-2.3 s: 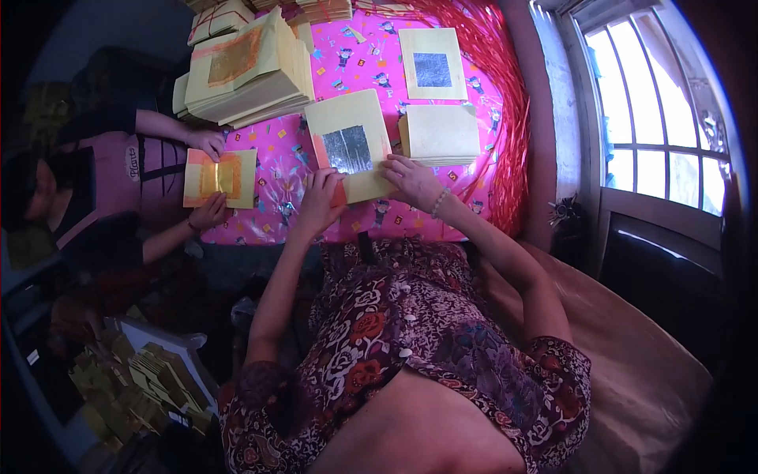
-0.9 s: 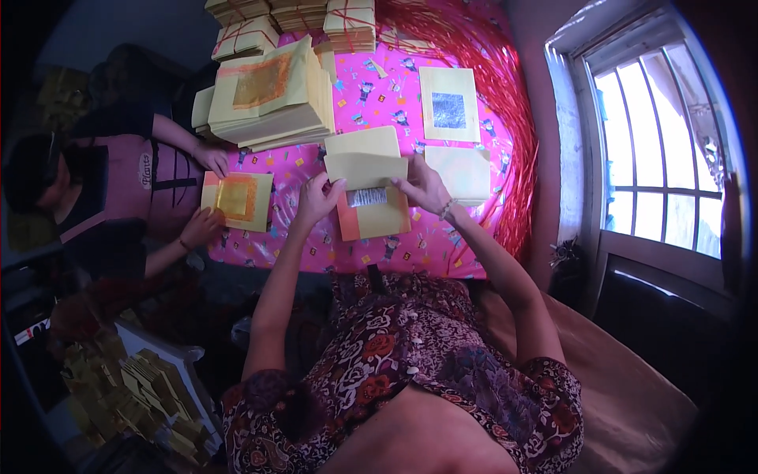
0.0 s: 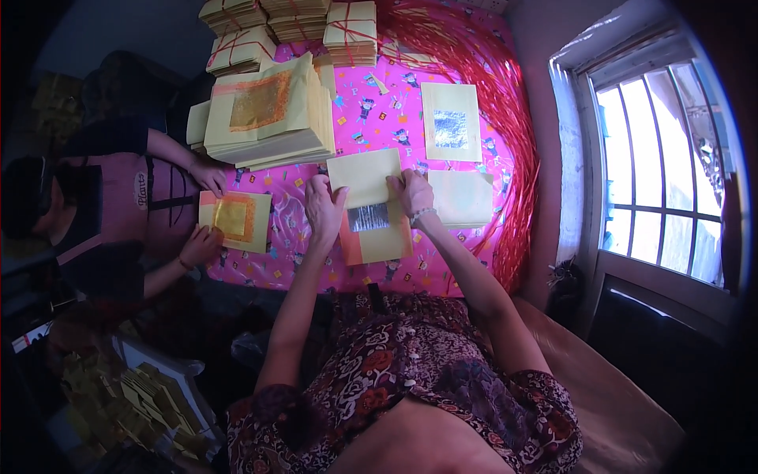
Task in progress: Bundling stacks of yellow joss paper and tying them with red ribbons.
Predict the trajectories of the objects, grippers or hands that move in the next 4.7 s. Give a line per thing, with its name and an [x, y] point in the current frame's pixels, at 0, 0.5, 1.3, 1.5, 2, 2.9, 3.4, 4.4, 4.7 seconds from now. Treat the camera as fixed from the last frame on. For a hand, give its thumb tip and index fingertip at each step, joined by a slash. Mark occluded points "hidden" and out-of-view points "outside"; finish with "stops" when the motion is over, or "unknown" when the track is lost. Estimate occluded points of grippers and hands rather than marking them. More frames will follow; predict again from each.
yellow joss paper sheet with silver foil: [365, 179] [363, 172] [366, 175] [363, 174] [362, 173] [446, 190] [444, 193] hidden hidden
left hand: [343, 185]/[330, 183] [369, 197]/[352, 192] [361, 200]/[351, 195] [340, 190]/[333, 191] [339, 184]/[323, 177] [426, 201]/[411, 187] [422, 206]/[410, 193] [450, 206]/[439, 202] [449, 207]/[437, 205]
right hand: [390, 178]/[405, 181] [384, 182]/[394, 176] [378, 202]/[386, 188] [379, 203]/[381, 189] [383, 195]/[391, 175] [473, 197]/[478, 193] [471, 200]/[479, 193] [476, 197]/[484, 187] [464, 191]/[469, 156]

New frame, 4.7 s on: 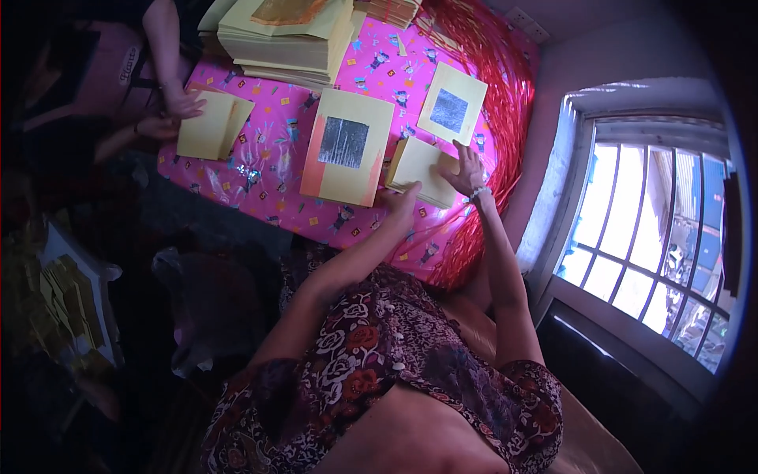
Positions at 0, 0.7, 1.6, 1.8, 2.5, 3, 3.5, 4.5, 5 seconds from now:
stack of folded yellow joss paper: [424, 171] [451, 173] [446, 178] [450, 175] [448, 174] [445, 171] [418, 182] [434, 181] [434, 181]
left hand: [419, 182]/[407, 177] [434, 184]/[428, 156] [419, 187]/[418, 157] [420, 190]/[420, 158] [425, 192]/[420, 159] [421, 187]/[415, 157] [405, 190]/[398, 181] [314, 197]/[319, 175] [312, 194]/[314, 180]
right hand: [439, 171]/[456, 142] [443, 196]/[451, 163] [443, 195]/[473, 169] [430, 205]/[436, 189] [427, 198]/[431, 181] [452, 181]/[468, 163] [432, 193]/[452, 177] [362, 203]/[367, 193] [364, 193]/[375, 190]

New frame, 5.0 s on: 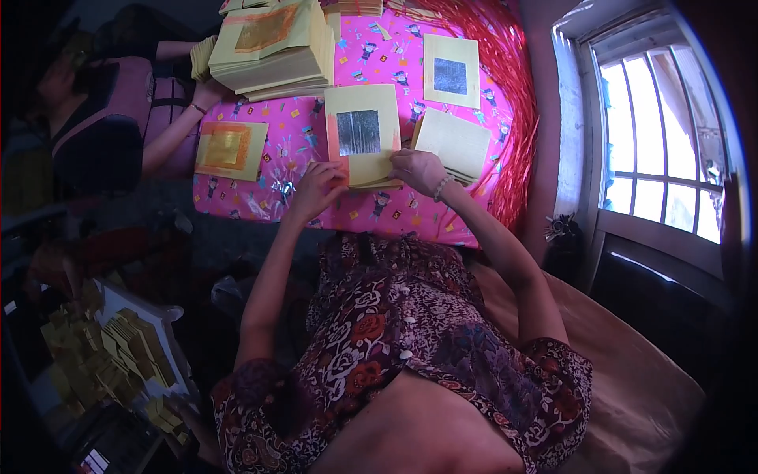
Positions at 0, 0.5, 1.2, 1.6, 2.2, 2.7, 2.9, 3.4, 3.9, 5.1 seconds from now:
yellow joss paper sheet with silver foil: [362, 135] [363, 135] [362, 135] [361, 131] [360, 115] [360, 112] [360, 112] [360, 110] [362, 105] [382, 92]
left hand: [343, 188]/[341, 176] [343, 190]/[340, 171] [343, 194]/[340, 167] [338, 172]/[334, 162] [336, 129]/[328, 131] [338, 127]/[330, 123] [338, 126]/[327, 121] [350, 127]/[342, 122] [365, 133]/[348, 122] [346, 106]/[337, 100]
right hand: [391, 175]/[401, 170] [391, 168]/[401, 165] [390, 168]/[400, 166] [392, 180]/[396, 161] [392, 131]/[399, 128] [390, 119]/[401, 121] [391, 120]/[400, 121] [390, 120]/[400, 117] [373, 136]/[380, 131] [415, 109]/[440, 92]

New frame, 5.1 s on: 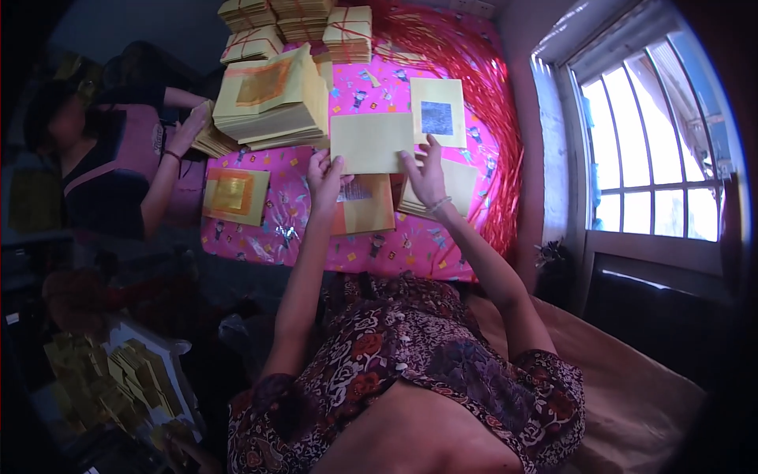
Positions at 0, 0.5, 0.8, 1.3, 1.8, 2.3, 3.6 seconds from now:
yellow joss paper sheet with silver foil: [372, 143] [441, 184] [433, 187] [432, 188] [432, 188] [432, 188] hidden
stack of folded yellow joss paper: [444, 188] [444, 188] [444, 188] [444, 188] [444, 188] [444, 188] [431, 208]
stack of folded yellow joss paper: [211, 133] [211, 133] [211, 133] [211, 133] [211, 133] [229, 199] [450, 177]
left hand: [340, 157]/[332, 151] [413, 185]/[403, 177] [407, 189]/[398, 181] [372, 178]/[367, 164] [224, 187]/[232, 188] [240, 207]/[249, 203] [418, 217]/[414, 217]
right hand: [403, 157]/[426, 138] [461, 192]/[467, 189] [454, 195]/[462, 190] [462, 197]/[459, 192] [458, 183]/[458, 177] [324, 194]/[329, 181] [460, 170]/[442, 161]

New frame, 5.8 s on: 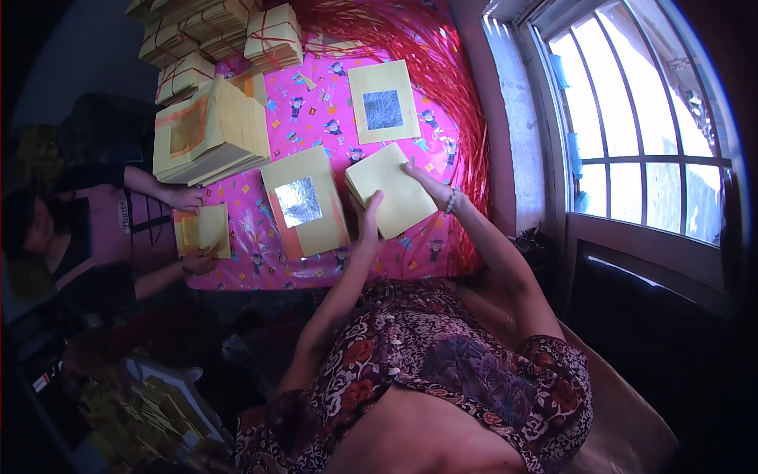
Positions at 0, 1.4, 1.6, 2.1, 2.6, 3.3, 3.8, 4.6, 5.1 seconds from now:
stack of folded yellow joss paper: [390, 191] [356, 200] [356, 199] [353, 197] [333, 197] stops
stack of folded yellow joss paper: [392, 188] [357, 200] [357, 198] [353, 197] [331, 196] stops
red ribbon strand: hidden hidden hidden hidden [428, 155] [357, 135] [400, 136] [258, 195] [284, 213]
left hand: [375, 193]/[376, 187] [334, 138]/[340, 146] [350, 149]/[356, 164] [339, 145]/[348, 159] [296, 132]/[299, 121] [346, 119]/[364, 114] [373, 129]/[397, 124] [267, 192]/[282, 172] [289, 205]/[297, 195]
right hand: [404, 166]/[389, 180] [425, 213]/[393, 209] [415, 209]/[377, 197] [410, 210]/[380, 204] [432, 115]/[440, 113] [381, 160]/[387, 157] [433, 136]/[413, 126] [346, 173]/[330, 173] [386, 157]/[383, 164]

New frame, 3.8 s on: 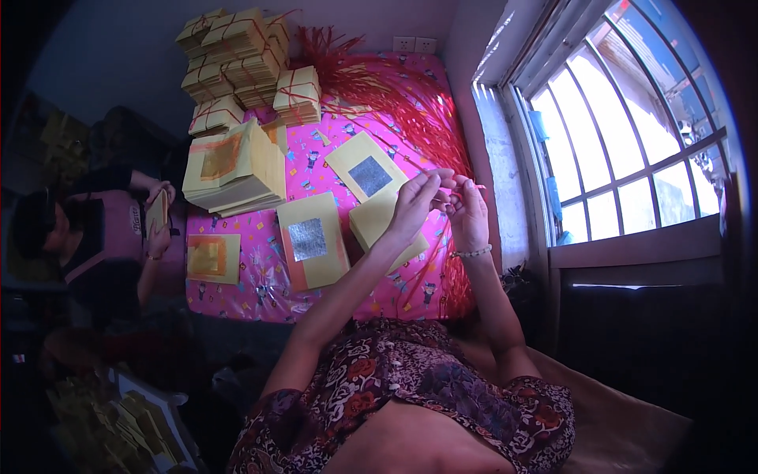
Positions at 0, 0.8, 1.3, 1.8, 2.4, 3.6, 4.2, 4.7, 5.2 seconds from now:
stack of folded yellow joss paper: [385, 230] [385, 230] [385, 230] [385, 230] [388, 239] [394, 235] [400, 219] [392, 252] [390, 252]
stack of folded yellow joss paper: [385, 228] [385, 228] [385, 228] [385, 228] [387, 237] [395, 233] [397, 204] [391, 251] [389, 251]
red ribbon strand: [449, 182] [335, 220] [335, 252] [345, 266] [389, 253] [396, 250] [373, 201] [393, 235] [409, 235]
left hand: [433, 174]/[448, 172] [343, 218]/[355, 205] [341, 245]/[346, 240] [349, 256]/[356, 248] [356, 260]/[368, 252] [369, 251]/[378, 247] [371, 212]/[381, 212] [379, 245]/[382, 250] [401, 247]/[402, 236]
right hand: [470, 183]/[456, 177] [410, 208]/[395, 208] [426, 209]/[422, 216] [413, 215]/[413, 223] [407, 225]/[410, 233] [408, 226]/[410, 229] [421, 202]/[417, 198] [420, 227]/[418, 229] [415, 237]/[419, 234]

